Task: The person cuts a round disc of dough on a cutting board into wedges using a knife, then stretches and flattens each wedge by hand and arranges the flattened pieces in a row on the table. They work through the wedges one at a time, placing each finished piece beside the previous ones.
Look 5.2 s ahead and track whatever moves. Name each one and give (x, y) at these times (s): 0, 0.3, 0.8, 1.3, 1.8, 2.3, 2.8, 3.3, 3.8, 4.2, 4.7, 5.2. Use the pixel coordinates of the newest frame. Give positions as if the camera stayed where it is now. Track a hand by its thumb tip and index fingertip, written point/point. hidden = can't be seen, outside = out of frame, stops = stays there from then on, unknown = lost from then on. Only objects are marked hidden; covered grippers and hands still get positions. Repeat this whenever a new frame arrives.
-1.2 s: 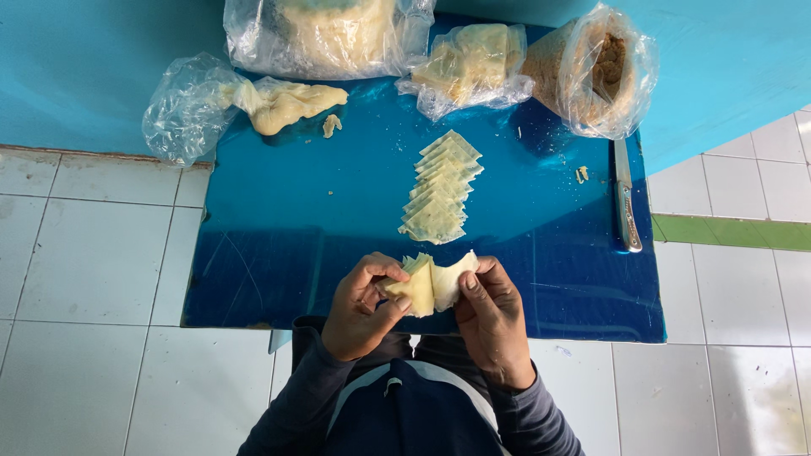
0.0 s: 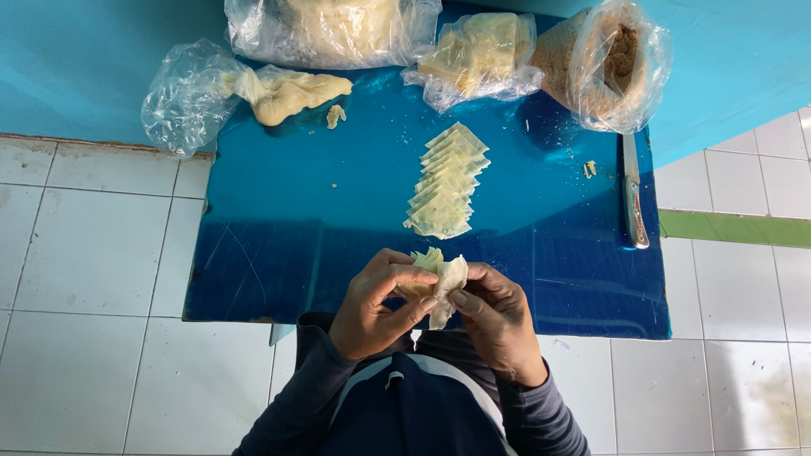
stack of thin dough sheets: (418, 276) (416, 276) (418, 277) (417, 292) (409, 293) (384, 270) (386, 271) (388, 269) (393, 267) (410, 268) (404, 276) (401, 266)
thin square dough sheet: (449, 286) (443, 284) (448, 281) (446, 283) (450, 290) (496, 218) (439, 219) (434, 220) (437, 229) stops
small torn dough piece: hidden hidden hidden hidden hidden hidden hidden hidden hidden hidden (435, 265) (457, 263)
left hand: (431, 304)/(429, 278) (428, 297)/(425, 275) (427, 297)/(424, 279) (422, 304)/(425, 284) (410, 289)/(397, 281) (368, 265)/(355, 258) (373, 266)/(360, 261) (374, 264)/(362, 258) (380, 262)/(372, 255) (403, 277)/(410, 264) (402, 283)/(399, 261) (384, 268)/(382, 251)
right hand: (457, 296)/(449, 275) (448, 304)/(443, 277) (458, 292)/(462, 276) (460, 288)/(449, 279) (473, 278)/(465, 271) (507, 223)/(507, 215) (440, 240)/(435, 222) (436, 248)/(427, 229) (433, 244)/(434, 228) (398, 303)/(430, 262) (445, 277)/(443, 266) (470, 266)/(468, 256)

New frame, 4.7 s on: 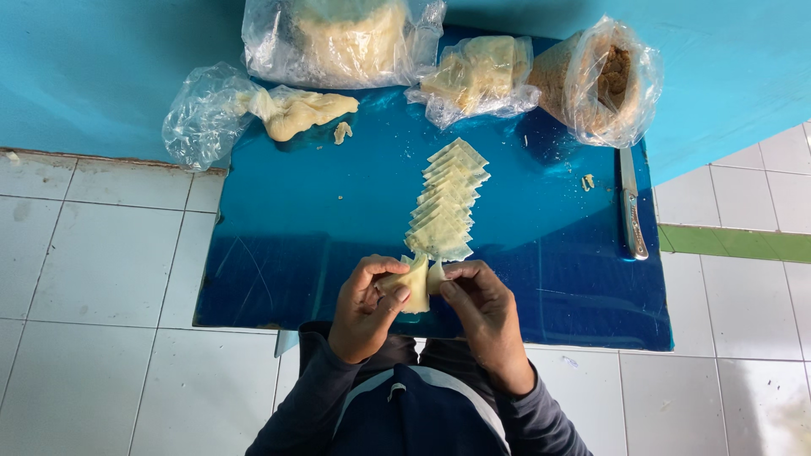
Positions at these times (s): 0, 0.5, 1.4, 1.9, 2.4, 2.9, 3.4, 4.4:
stack of thin dough sheets: (407, 286) (405, 276) (403, 271) (402, 269) (399, 271) (404, 253) (403, 114) (407, 117)
small torn dough piece: (437, 275) (459, 273) (549, 240) (546, 183) (545, 183) (543, 183) (544, 186) (553, 190)
left hand: (405, 293)/(402, 271) (388, 278)/(386, 261) (382, 270)/(381, 256) (381, 267)/(381, 254) (380, 270)/(377, 256) (406, 253)/(400, 233) (408, 106)/(407, 85) (403, 77)/(404, 60)
right hand: (447, 287)/(445, 277) (471, 276)/(470, 266) (566, 241)/(566, 235) (549, 192)/(547, 185) (541, 193)/(545, 186) (537, 191)/(540, 184) (539, 192)/(543, 185) (589, 171)/(591, 162)

